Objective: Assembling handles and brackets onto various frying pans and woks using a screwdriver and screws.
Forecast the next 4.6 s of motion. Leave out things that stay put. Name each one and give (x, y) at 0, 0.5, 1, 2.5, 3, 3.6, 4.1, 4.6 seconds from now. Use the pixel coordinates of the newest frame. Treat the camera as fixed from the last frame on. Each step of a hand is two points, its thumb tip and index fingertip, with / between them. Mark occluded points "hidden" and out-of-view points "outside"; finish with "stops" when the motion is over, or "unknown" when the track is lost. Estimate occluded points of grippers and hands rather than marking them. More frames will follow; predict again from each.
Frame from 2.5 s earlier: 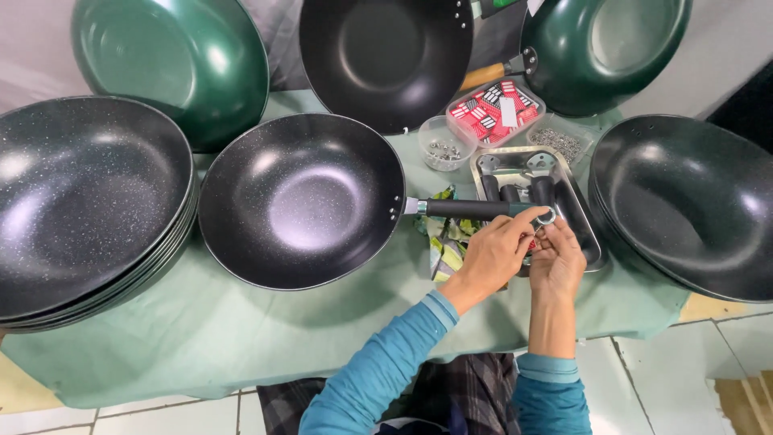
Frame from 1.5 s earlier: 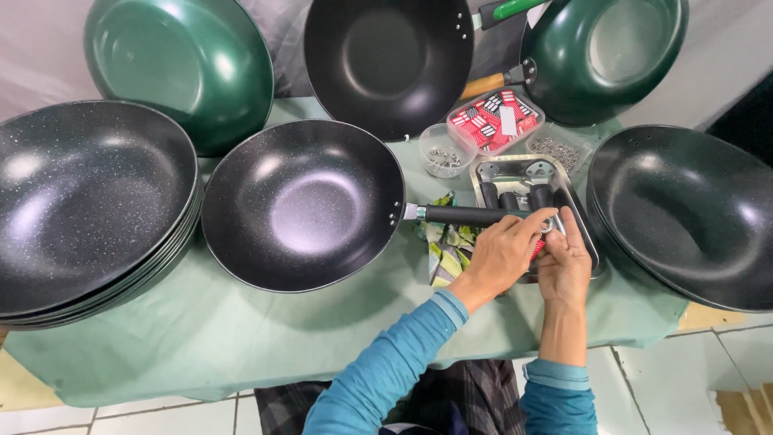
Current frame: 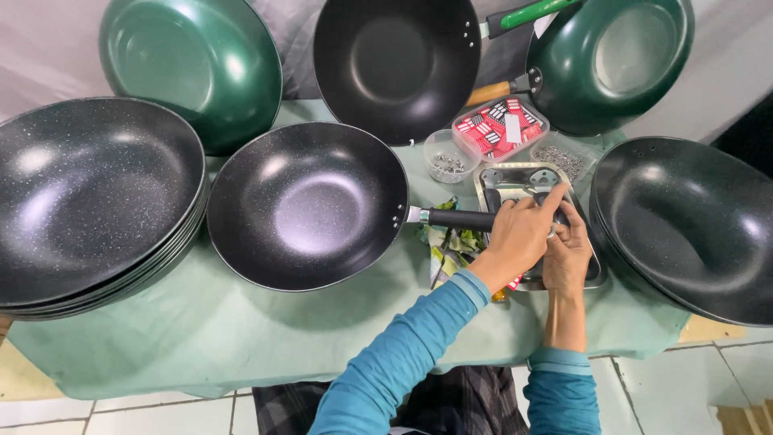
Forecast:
left hand: (548, 229)/(563, 185) (549, 229)/(563, 185) (542, 232)/(572, 192) (536, 228)/(532, 186) (536, 226)/(531, 180) (543, 229)/(558, 177) (544, 224)/(562, 173) (545, 226)/(539, 173)
right hand: (545, 230)/(568, 205) (543, 227)/(550, 223) (547, 238)/(540, 233) (540, 231)/(546, 223) (545, 229)/(549, 221) (554, 226)/(554, 220) stops

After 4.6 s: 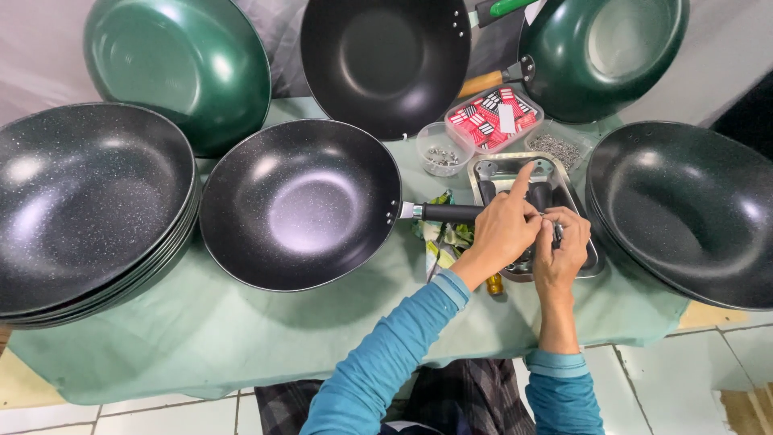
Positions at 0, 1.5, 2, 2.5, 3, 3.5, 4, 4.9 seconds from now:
green and yellow patterned cloth: (443, 242) (443, 242) (443, 242) (443, 242) (443, 242) (447, 251) (429, 242) (441, 219)
left hand: (537, 218)/(529, 165) (535, 219)/(536, 169) (536, 217)/(542, 172) (544, 211)/(564, 180) (531, 211)/(543, 181) (432, 236)/(443, 232) (414, 248)/(408, 229) (422, 230)/(420, 219)
right hand: (544, 219)/(546, 219) (543, 218)/(543, 217) (546, 215)/(545, 216) (549, 217)/(547, 219) (548, 219)/(545, 219) (477, 247)/(468, 241) (441, 238)/(430, 216) (441, 217)/(444, 190)

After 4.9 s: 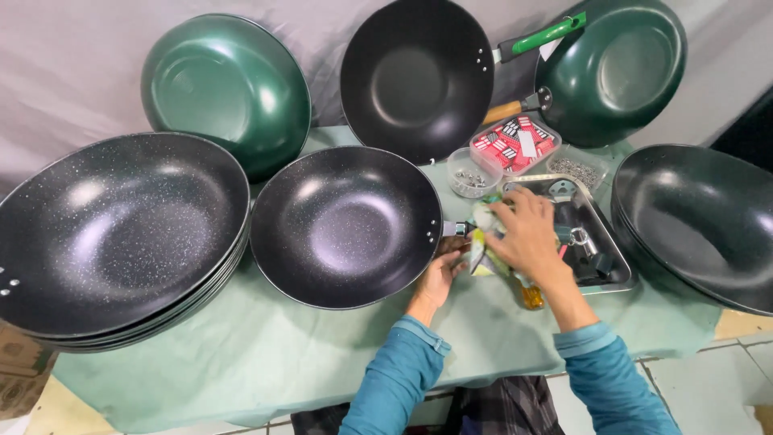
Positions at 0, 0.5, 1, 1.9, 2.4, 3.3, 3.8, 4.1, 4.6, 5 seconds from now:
green and yellow patterned cloth: (487, 236) (521, 243) (481, 255) (525, 254) (495, 243) (513, 247) (531, 259) (498, 251) (528, 262) (466, 244)
right hand: (484, 234)/(486, 208) (516, 231)/(508, 213) (479, 239)/(472, 217) (502, 238)/(502, 220) (496, 248)/(486, 221) (509, 242)/(512, 218) (512, 243)/(508, 220) (483, 245)/(475, 222) (511, 247)/(504, 222) (469, 246)/(456, 224)

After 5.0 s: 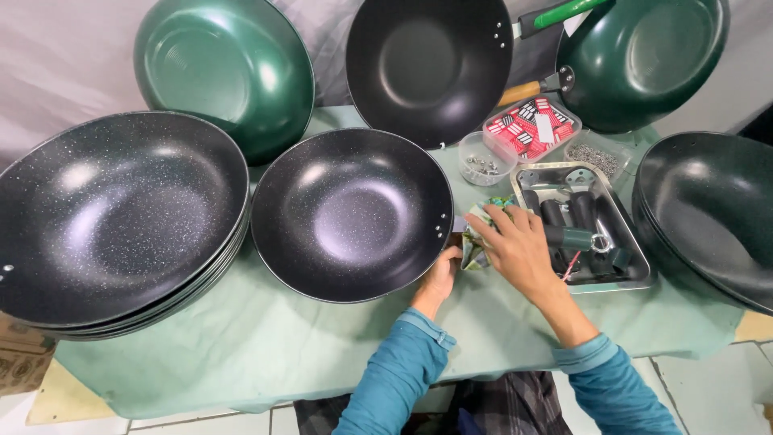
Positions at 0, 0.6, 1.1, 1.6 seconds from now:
green and yellow patterned cloth: (478, 238) (499, 235) (543, 248) (478, 228)
right hand: (482, 240)/(469, 217) (500, 235)/(496, 218) (544, 234)/(547, 216) (476, 239)/(463, 224)

